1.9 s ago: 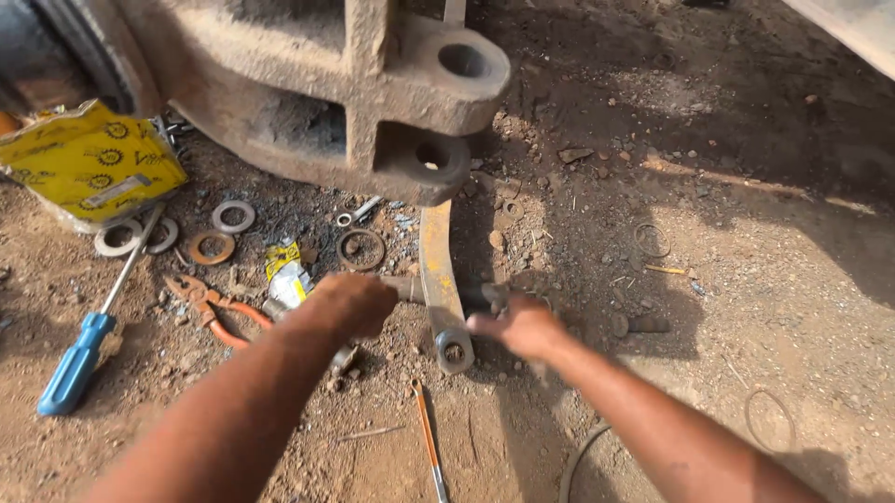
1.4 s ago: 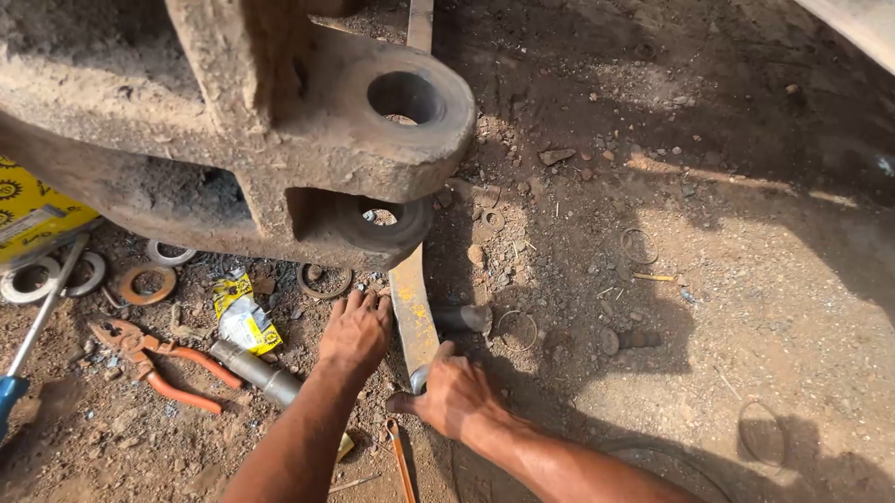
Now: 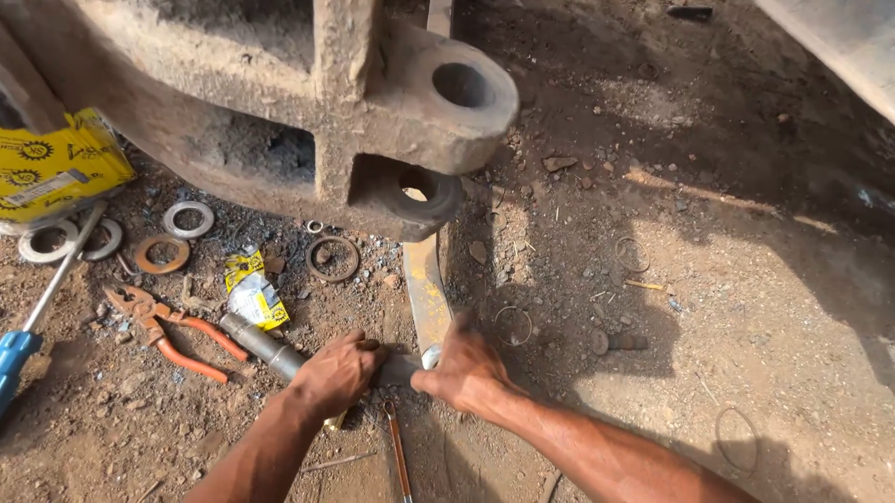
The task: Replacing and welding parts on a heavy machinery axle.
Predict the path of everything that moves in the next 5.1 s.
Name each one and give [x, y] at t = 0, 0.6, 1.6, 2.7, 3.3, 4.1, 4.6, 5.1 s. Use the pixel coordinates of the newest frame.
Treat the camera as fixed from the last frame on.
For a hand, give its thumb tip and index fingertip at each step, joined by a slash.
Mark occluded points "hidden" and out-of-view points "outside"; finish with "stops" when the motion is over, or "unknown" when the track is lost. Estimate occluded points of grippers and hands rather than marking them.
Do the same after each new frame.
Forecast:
brass bushing: [334, 418] [334, 418] [414, 418] [350, 424] [371, 398] [389, 402] [383, 415] [389, 410]
long curved steel link bar: [424, 272] [401, 292] [380, 352] [249, 340] [297, 320] [324, 319] [313, 338] [324, 326]
rusty steel pin: [401, 370] [361, 398] [361, 398] hidden hidden hidden hidden hidden
left hand: [364, 369]/[379, 356] [377, 345]/[372, 339] [424, 382]/[403, 358] [406, 362]/[397, 368] [420, 370]/[407, 374] [423, 363]/[401, 362] [421, 366]/[394, 363] [427, 370]/[407, 353]
right hand: [422, 382]/[466, 331] [429, 359]/[446, 360] [430, 379]/[421, 350] [441, 369]/[438, 354] [437, 363]/[450, 357] [433, 364]/[445, 349] [434, 362]/[450, 355] [435, 363]/[452, 353]

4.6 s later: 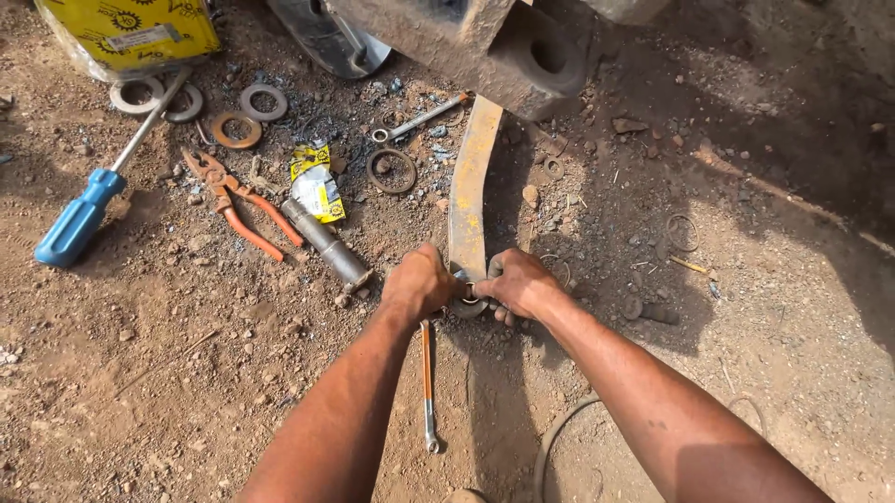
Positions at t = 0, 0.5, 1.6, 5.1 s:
brass bushing: [470, 293] [470, 293] hidden [275, 229]
long curved steel link bar: [468, 189] [469, 186] [472, 175] [512, 132]
left hand: [465, 288]/[438, 280] [466, 294]/[448, 276] [452, 275]/[440, 269] [476, 268]/[459, 271]

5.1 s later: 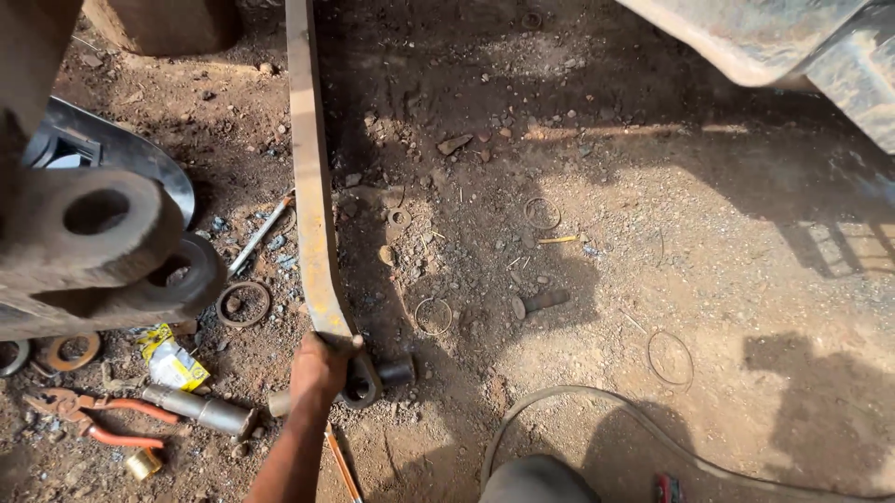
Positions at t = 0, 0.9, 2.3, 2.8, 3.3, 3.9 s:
long curved steel link bar: [313, 210] [300, 236] [3, 403] stops
left hand: [356, 346]/[346, 355] [379, 389]/[372, 375] unknown

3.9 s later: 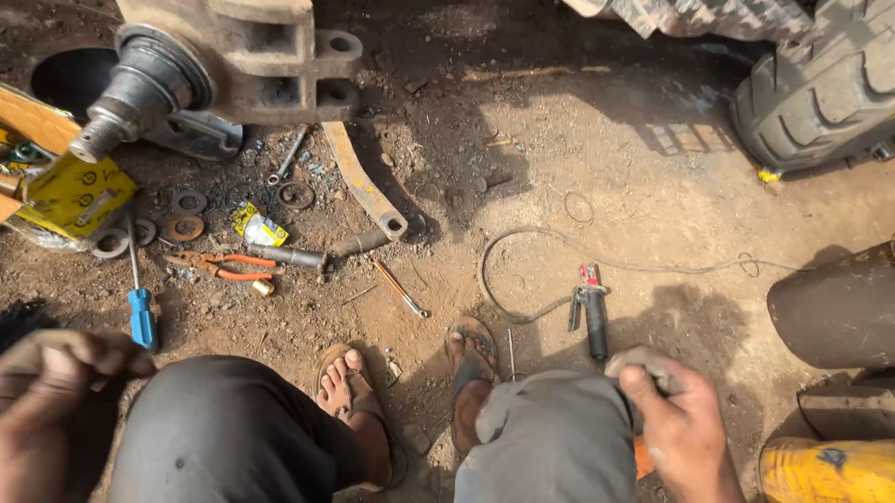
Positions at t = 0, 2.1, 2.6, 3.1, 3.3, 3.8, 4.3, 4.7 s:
red-tipped welding electrode holder: [593, 310] [297, 267] [471, 237] [595, 284] [622, 289] [535, 144] [542, 182] [503, 227]
thin welding rod: hidden hidden outside [609, 349] [645, 229] [561, 4] [377, 216] [307, 220]
left hand: [93, 348]/[121, 357] [384, 272]/[367, 249] [566, 281]/[537, 264] [710, 310]/[656, 304] [741, 322]/[692, 315] [668, 133]/[628, 177] [362, 221]/[337, 221] [367, 176]/[357, 193]

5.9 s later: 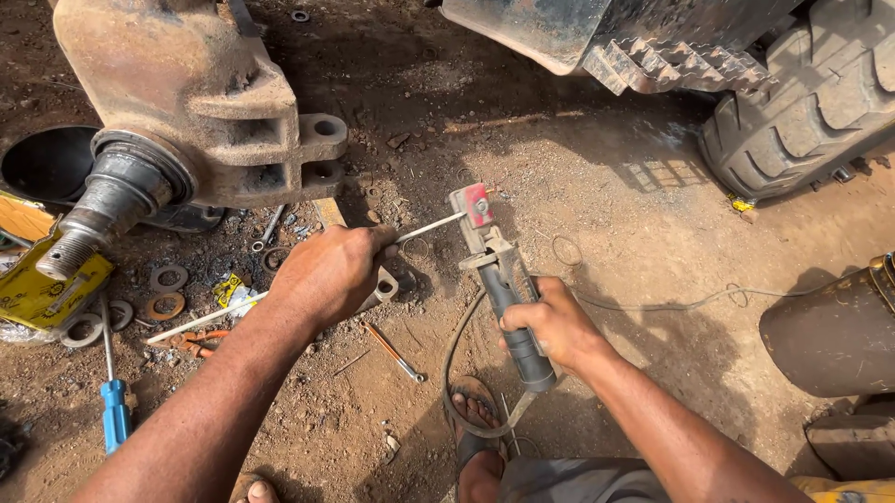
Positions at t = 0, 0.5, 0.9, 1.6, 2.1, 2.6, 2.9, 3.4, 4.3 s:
red-tipped welding electrode holder: [503, 284] [490, 309] [541, 293] [534, 275] [454, 299] [454, 301] [474, 295] [492, 280] [484, 289]
thin welding rod: [310, 277] [300, 294] [390, 256] [442, 228] [394, 277] [393, 273] [406, 272] [440, 256] [439, 263]
left hand: [390, 250]/[394, 241] [371, 277]/[376, 270] [300, 280]/[307, 289] [324, 321]/[291, 323] [356, 355]/[323, 335] [357, 355]/[322, 335] [353, 351]/[317, 332] [335, 327]/[295, 305] [323, 337]/[290, 326]
right hand: [512, 323]/[519, 300] [496, 339]/[514, 312] [531, 291]/[533, 296] [504, 290]/[521, 287] [459, 349]/[485, 290] [463, 353]/[486, 292] [464, 342]/[478, 297] [486, 323]/[518, 273] [486, 333]/[510, 274]

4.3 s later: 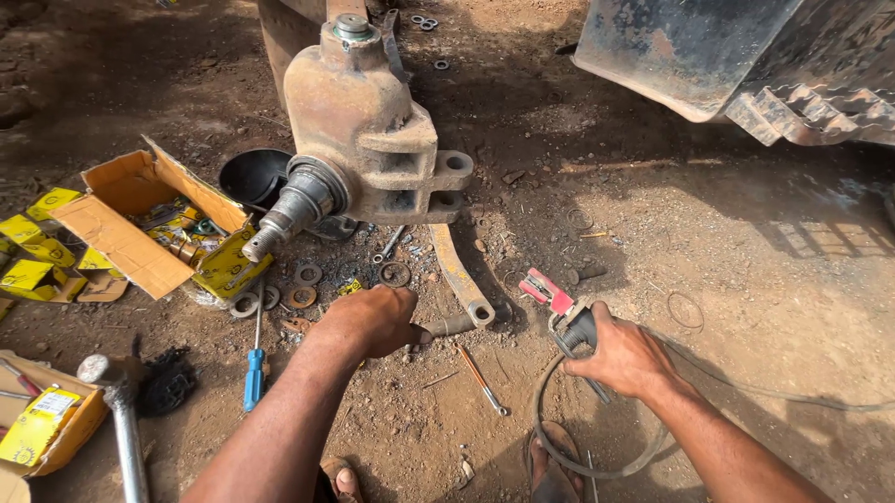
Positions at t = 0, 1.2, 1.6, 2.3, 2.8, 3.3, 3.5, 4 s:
red-tipped welding electrode holder: [573, 324] [565, 335] [556, 344] [555, 345] [559, 343] [560, 345] [561, 343] [566, 342]
thin welding rod: [533, 291] [501, 293] [487, 310] stops
left hand: [426, 339]/[400, 323] [430, 341]/[397, 323] [434, 342]/[400, 318] [435, 343]/[403, 316] [434, 345]/[403, 320] [424, 333]/[396, 313] [380, 296]/[374, 300] [419, 329]/[408, 305]
right hand: [571, 368]/[602, 314] [569, 381]/[597, 309] [567, 391]/[584, 313] [568, 392]/[582, 317] [567, 391]/[589, 314] [565, 392]/[588, 317] [567, 393]/[590, 316] [566, 388]/[580, 319]

